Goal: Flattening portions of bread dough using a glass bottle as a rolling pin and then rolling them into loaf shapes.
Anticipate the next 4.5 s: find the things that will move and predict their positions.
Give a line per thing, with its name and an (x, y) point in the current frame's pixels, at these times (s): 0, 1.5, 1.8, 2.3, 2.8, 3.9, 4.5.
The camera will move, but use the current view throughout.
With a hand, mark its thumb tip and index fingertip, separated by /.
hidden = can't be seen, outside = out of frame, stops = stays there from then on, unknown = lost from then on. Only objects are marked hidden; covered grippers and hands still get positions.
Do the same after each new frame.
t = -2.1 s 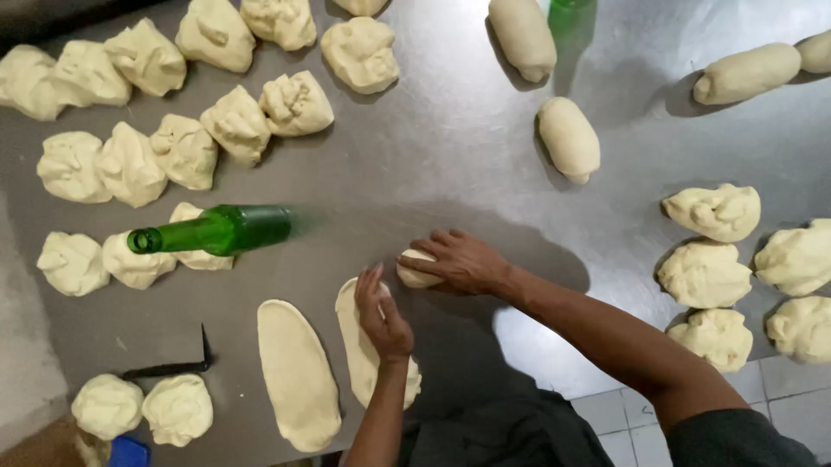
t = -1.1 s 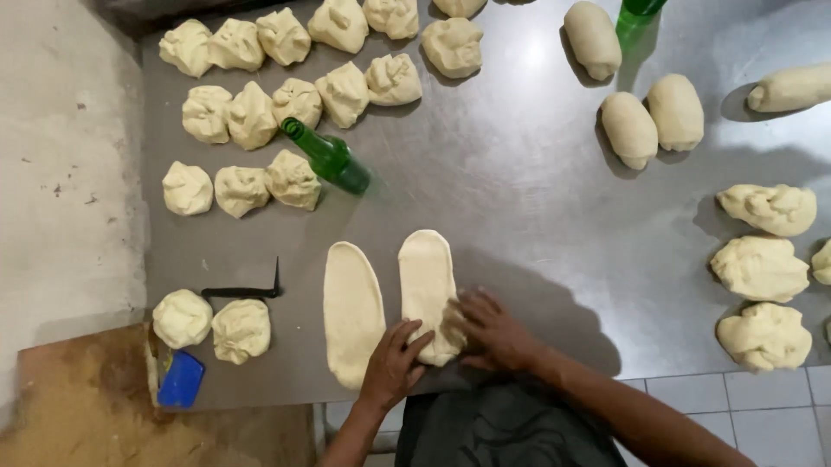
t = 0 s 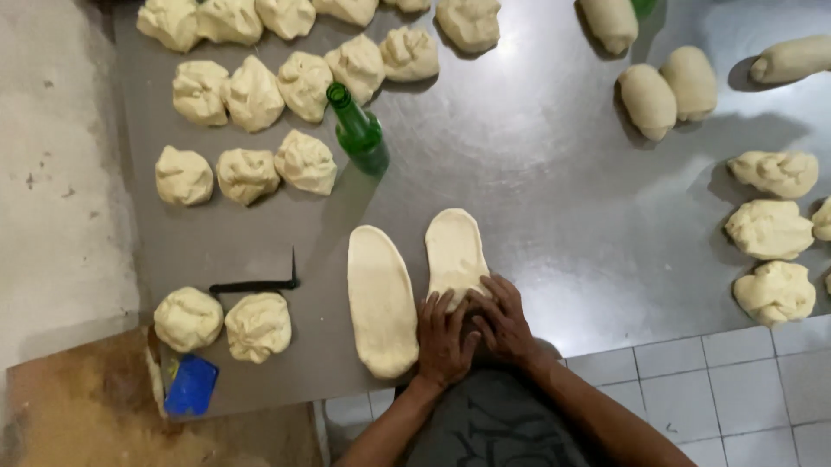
green glass bottle: (360, 134) (360, 134) (360, 134) (360, 134) (473, 215) (444, 139) (381, 178)
bread dough portion: (457, 262) (461, 248) (455, 256) (455, 256) (463, 266) (466, 248) (456, 239)
left hand: (474, 329)/(457, 300) (434, 233)/(406, 209) (434, 252)/(408, 228) (410, 204)/(343, 191) (470, 239)/(472, 180) (436, 189)/(416, 141) (473, 288)/(442, 257)
right hand: (477, 318)/(480, 289) (405, 195)/(411, 156) (430, 177)/(431, 151) (439, 158)/(436, 138) (477, 244)/(468, 210) (491, 210)/(492, 197) (482, 290)/(476, 266)

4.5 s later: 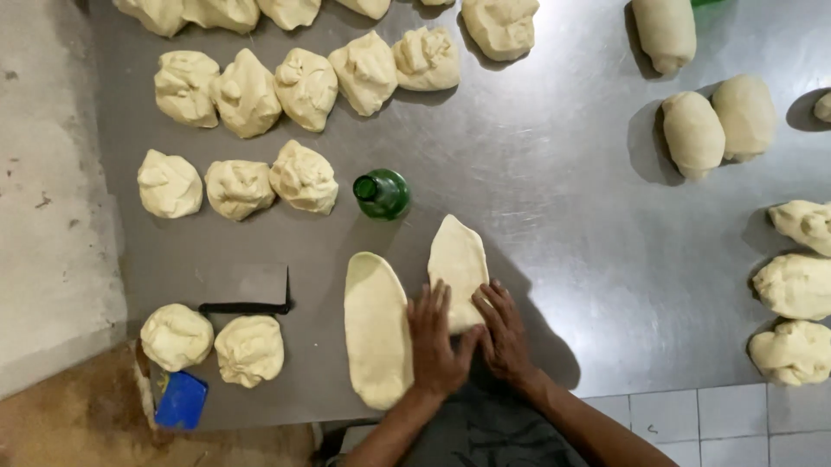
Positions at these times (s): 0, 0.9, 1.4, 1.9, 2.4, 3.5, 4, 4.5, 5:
bread dough portion: (458, 272) (461, 231) (456, 221) (443, 237) (491, 188) (668, 49) stops
bread dough portion: (377, 330) (377, 330) (377, 330) (377, 330) (380, 339) (380, 348) (375, 317) (369, 303) (369, 281)
left hand: (471, 323)/(441, 286) (446, 213)/(448, 200) (437, 206)/(443, 198) (429, 245)/(425, 215) (367, 367)/(353, 355) (372, 393)/(362, 376) (392, 361)/(375, 346) (367, 297)/(356, 271) (367, 267)/(365, 249)
right hand: (479, 322)/(476, 296) (480, 207)/(470, 195) (475, 197)/(462, 194) (441, 253)/(438, 202) (500, 184)/(496, 154) (404, 381)/(406, 361) (390, 346)/(394, 340) (396, 290)/(394, 273) (385, 263)/(384, 248)

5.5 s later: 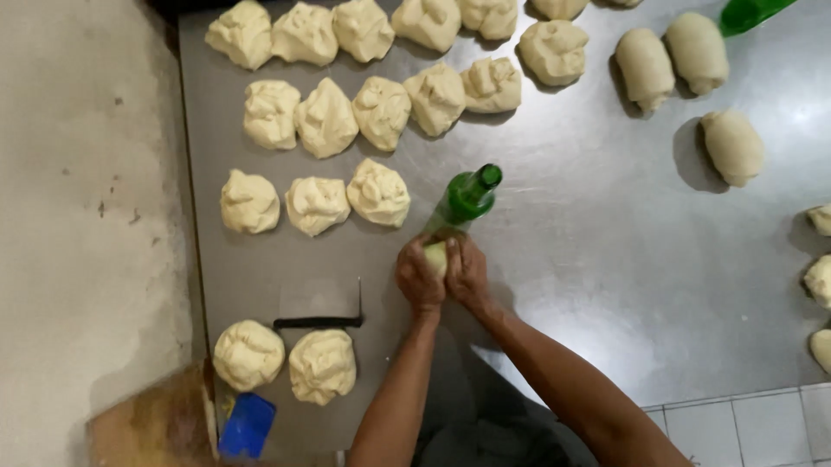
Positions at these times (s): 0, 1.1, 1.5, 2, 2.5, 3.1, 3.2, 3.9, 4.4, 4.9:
green glass bottle: (469, 197) (469, 206) (462, 267) (461, 272) (419, 388) (375, 466) (411, 444) (450, 271) (432, 251) (431, 262)
bread dough portion: (436, 259) (694, 132) (696, 165) stops
bread dough portion: outside outside outside outside (589, 329) (449, 385) (454, 385) (431, 328) (423, 320) (419, 322)
left hand: (418, 245)/(427, 234) (505, 210)/(468, 185) (499, 253)/(459, 230) (494, 260)/(451, 238) (458, 407)/(424, 370) outside/(346, 456) outside/(367, 428) (417, 247)/(410, 229) (417, 253)/(392, 221) (400, 226)/(357, 192)
right hand: (460, 238)/(448, 232) (677, 148)/(721, 120) (664, 12)/outside outside (637, 314)/(599, 286) (419, 413)/(430, 381) (411, 418)/(422, 375) (438, 251)/(442, 251) (436, 271)/(423, 249) (423, 245)/(426, 244)

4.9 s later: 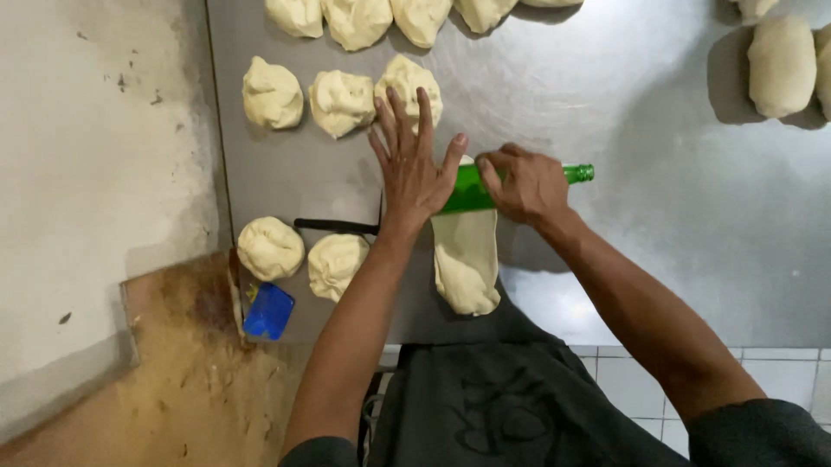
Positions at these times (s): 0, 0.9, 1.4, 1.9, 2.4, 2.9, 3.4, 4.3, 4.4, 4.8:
green glass bottle: (491, 185) (469, 319) (508, 177) (473, 237) (432, 340) (586, 322) (587, 203) (589, 309) (580, 327) (546, 375)
bread dough portion: (466, 246) (458, 252) (435, 248) stops
bread dough portion: outside outside outside (660, 17) (699, 322) (554, 321) (549, 267) (545, 252) (544, 250) (508, 277)
left hand: (464, 140)/(422, 93) (447, 327)/(441, 306) (482, 207)/(477, 148) (497, 281)/(458, 234) (453, 381)/(425, 337) (552, 333)/(558, 283) (569, 175)/(549, 180) (570, 297)/(552, 258) (559, 340)/(547, 302) (525, 392)/(526, 371)
right hand: (482, 167)/(483, 167) (468, 342)/(475, 297) (614, 34)/outside outside (753, 339)/(765, 270) (616, 355)/(657, 339) (592, 168)/(592, 170) (576, 315)/(590, 286) (566, 347)/(585, 311) (539, 403)/(540, 344)

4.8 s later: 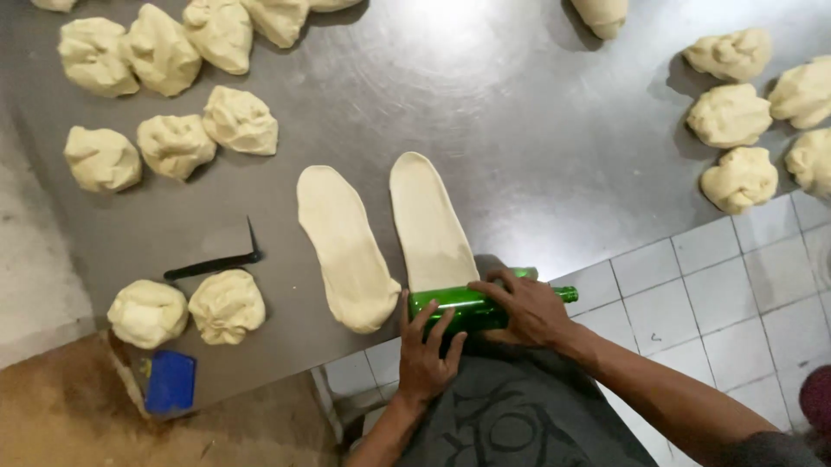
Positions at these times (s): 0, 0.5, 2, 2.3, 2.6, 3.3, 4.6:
green glass bottle: (478, 306) (490, 102) (469, 267) (587, 223) (582, 174) (559, 53) (572, 103)
bread dough portion: (432, 236) (457, 208) stops
bread dough portion: hidden hidden (557, 221) (557, 230) (559, 196) (543, 154) (543, 183)
left hand: (462, 328)/(449, 304) (469, 139)/(445, 84) (496, 306)/(465, 274) (565, 263)/(529, 212) (565, 187)/(559, 158) (528, 54)/(505, 41) (563, 133)/(541, 75)
right hand: (485, 337)/(469, 282) (465, 63)/(467, 58) (550, 243)/(550, 214) (613, 238)/(614, 222) (580, 173)/(573, 159) (535, 45)/(529, 36) (580, 75)/(570, 65)

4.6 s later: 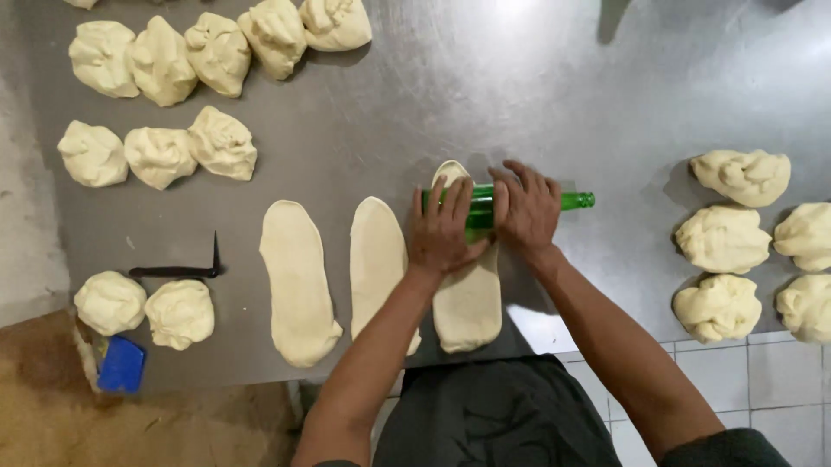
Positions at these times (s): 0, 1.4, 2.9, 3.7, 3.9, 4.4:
green glass bottle: (493, 206) (421, 376) (577, 202) (592, 186) (589, 281) (596, 325)
bread dough portion: (466, 272) (444, 241) stops
bread dough portion: (335, 23) (519, 232) (553, 261) (551, 232) (548, 225) (559, 240)
left hand: (486, 230)/(467, 175) (428, 399)/(432, 381) (552, 158)/(535, 174) (562, 138)/(525, 137) (575, 266)/(545, 233) (581, 348)/(579, 314)
right hand: (500, 184)/(495, 170) (561, 221)/(504, 211) (572, 149)/(578, 159) (579, 168)/(582, 161) (582, 285)/(587, 253) (592, 352)/(595, 298)

